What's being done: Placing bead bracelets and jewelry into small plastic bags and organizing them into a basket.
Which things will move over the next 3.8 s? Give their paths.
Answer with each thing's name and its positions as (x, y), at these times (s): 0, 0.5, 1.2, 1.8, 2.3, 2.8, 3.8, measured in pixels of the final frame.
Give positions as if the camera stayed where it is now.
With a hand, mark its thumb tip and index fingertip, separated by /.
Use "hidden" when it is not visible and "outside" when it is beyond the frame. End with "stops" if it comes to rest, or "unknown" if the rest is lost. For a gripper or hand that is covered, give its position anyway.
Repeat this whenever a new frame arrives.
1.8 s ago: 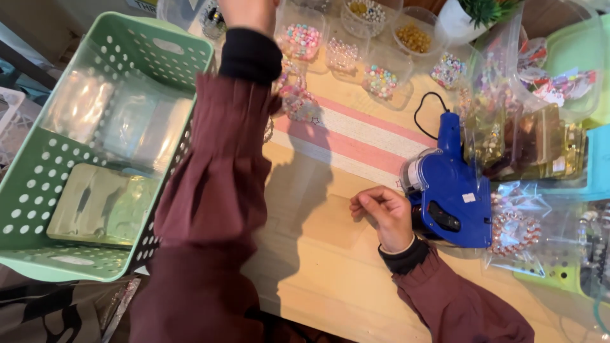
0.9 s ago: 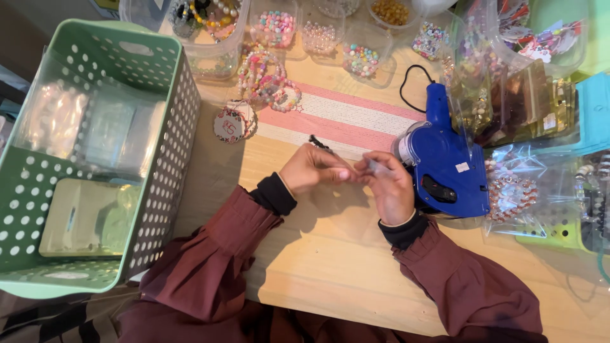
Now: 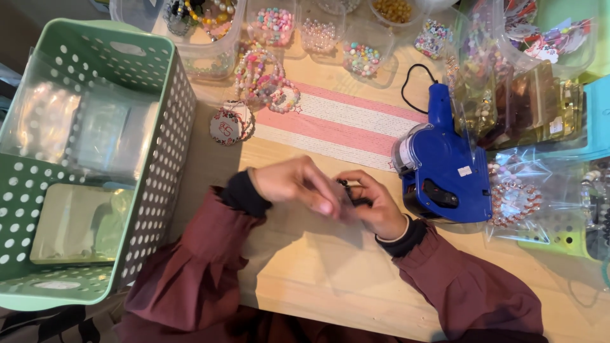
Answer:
black bead bracelet: (351, 193) (362, 185) (365, 186) (373, 233) (370, 216) (389, 184) (394, 177)
small clear plastic bag: (345, 208) (356, 187) (335, 175) (340, 183) (324, 157) (345, 178) (358, 173)
left hand: (325, 207)/(332, 209) (342, 196)/(354, 195) (299, 151)/(348, 155) (328, 170)/(329, 145) (313, 147)/(309, 128) (328, 172)/(341, 141) (336, 182)/(347, 170)
right hand: (344, 212)/(339, 181) (389, 169)/(366, 175) (362, 180)/(364, 175) (366, 256)/(363, 243) (365, 237)/(356, 221) (374, 184)/(375, 175) (381, 182)/(380, 166)

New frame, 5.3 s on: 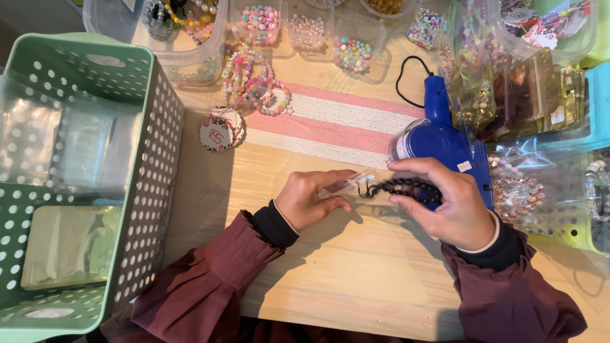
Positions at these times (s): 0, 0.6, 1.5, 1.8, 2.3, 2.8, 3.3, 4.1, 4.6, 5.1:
black bead bracelet: (408, 189) (391, 194) (375, 192) (356, 195) (338, 191) (339, 202) (367, 157) (360, 196) (518, 162) (525, 186)
small clear plastic bag: (351, 185) (367, 194) (368, 189) (366, 197) (348, 166) (348, 181) (363, 166) (362, 194) (530, 160) (535, 181)
left hand: (351, 209)/(355, 172) (346, 191)/(358, 177) (344, 186)/(357, 175) (349, 195)/(357, 175) (323, 163)/(320, 138) (321, 166)/(312, 135) (323, 193)/(339, 168) (351, 200)/(334, 136) (333, 175)/(335, 150) (334, 175)/(340, 156)
right hand: (393, 202)/(393, 171) (402, 186)/(408, 175) (387, 201)/(376, 183) (389, 185)/(389, 164) (372, 177)/(370, 162) (377, 184)/(395, 150) (397, 178)/(389, 177) (377, 212)/(375, 169) (541, 176)/(540, 164) (538, 196)/(542, 194)

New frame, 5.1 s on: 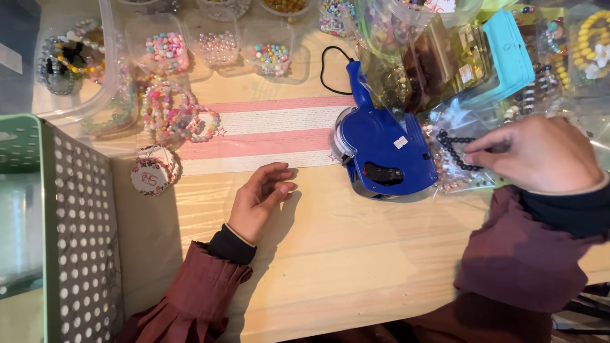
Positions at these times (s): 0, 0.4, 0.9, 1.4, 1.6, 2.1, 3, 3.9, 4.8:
black bead bracelet: (458, 152) (436, 150) (431, 163) (397, 174) stops
small clear plastic bag: (467, 145) (450, 139) (450, 156) (386, 157) stops
light green bead bracelet: hidden hidden hidden hidden hidden hidden (198, 73) (269, 167) (293, 160)
dark green and multicolored bracelet bunch: hidden hidden hidden hidden hidden hidden (197, 90) (261, 176) (267, 171)
left hand: (283, 187)/(286, 166) (282, 186)/(286, 169) (273, 181)/(278, 167) (185, 104)/(178, 81) (108, 55)/(87, 20) (36, 55)/(16, 51) (178, 48)/(183, 49) (266, 189)/(262, 146) (250, 162)/(254, 146)
right hand: (472, 158)/(476, 155) (444, 158)/(443, 152) (450, 171)/(444, 166) (364, 223)/(363, 203) (285, 268)/(287, 254) (268, 257)/(278, 246) (280, 225)/(279, 219) (272, 174)/(279, 165) (300, 159)/(302, 152)

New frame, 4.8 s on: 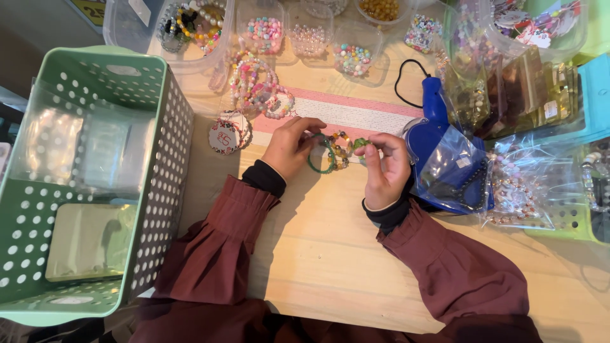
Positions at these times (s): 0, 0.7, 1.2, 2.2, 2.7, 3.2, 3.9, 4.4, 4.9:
light green bead bracelet: (359, 146) (354, 155) (345, 155) (340, 153) (342, 149) (342, 151) (330, 164) (344, 157) (360, 145)
dark green and multicolored bracelet bunch: (329, 152) (337, 163) (180, 11) hidden hidden hidden hidden hidden hidden
small clear plastic bag: hidden hidden hidden hidden hidden (137, 148) (311, 151) (346, 130) (323, 152)
left hand: (315, 140)/(323, 125) (331, 139)/(333, 131) (187, 15)/(178, 3) (134, 204)/(141, 141) (166, 171)/(175, 157) (123, 151)/(138, 148) (317, 136)/(314, 127) (338, 171)/(337, 157) (316, 151)/(319, 126)
right hand: (367, 146)/(370, 140) (365, 148)/(367, 143) (355, 146)/(354, 140) (352, 141)/(352, 136) (352, 143)/(351, 137) (352, 143)/(351, 138) (360, 160)/(337, 154) (360, 143)/(339, 142) (336, 159)/(331, 163)

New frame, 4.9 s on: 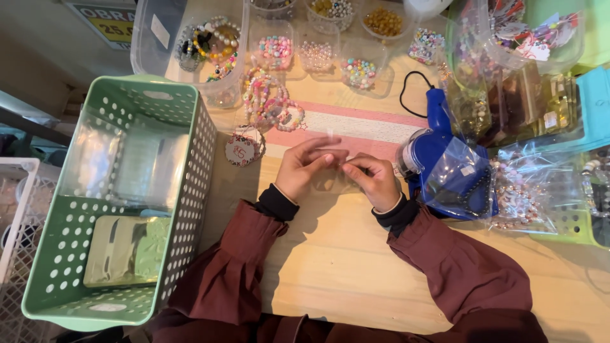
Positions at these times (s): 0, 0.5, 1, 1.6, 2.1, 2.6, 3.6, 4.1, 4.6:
light green bead bracelet: (372, 153) (394, 137) (371, 150) (351, 160) (335, 180) (367, 183) (480, 173) (463, 175) (438, 167)
small clear plastic bag: (335, 160) (338, 162) (344, 164) (343, 168) (345, 165) (373, 156) (514, 167) (495, 172) (469, 172)
left hand: (330, 159)/(332, 135) (339, 170)/(334, 142) (341, 173)/(335, 144) (344, 180)/(341, 151) (329, 159)/(334, 150) (315, 143)/(322, 133) (326, 152)/(332, 143) (329, 152)/(335, 143) (246, 308)/(246, 269)
right hand: (348, 166)/(343, 170) (433, 132)/(421, 124) (396, 141)/(381, 136) (361, 153)/(354, 138) (343, 177)/(354, 131) (376, 166)/(400, 124) (507, 173)/(523, 168) (477, 190)/(492, 175) (341, 221)/(338, 206)

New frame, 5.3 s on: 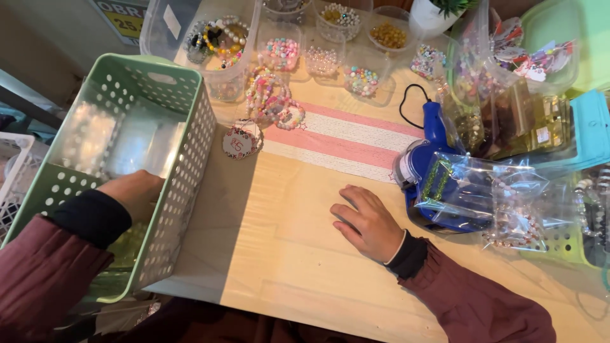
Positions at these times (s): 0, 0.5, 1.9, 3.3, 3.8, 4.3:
small clear plastic bag: hidden hidden (332, 216) (343, 209) (336, 202) (335, 199)
left hand: (162, 206)/(162, 197) (178, 171)/(192, 142) (321, 220)/(334, 207) (337, 208)/(349, 173) (274, 35)/(274, 16) (246, 36)/(233, 41)
right hand: (337, 224)/(335, 209) (337, 225)/(335, 209) (379, 206)/(358, 190) (350, 208)/(358, 184) (356, 198)/(361, 195) (357, 200)/(364, 198)

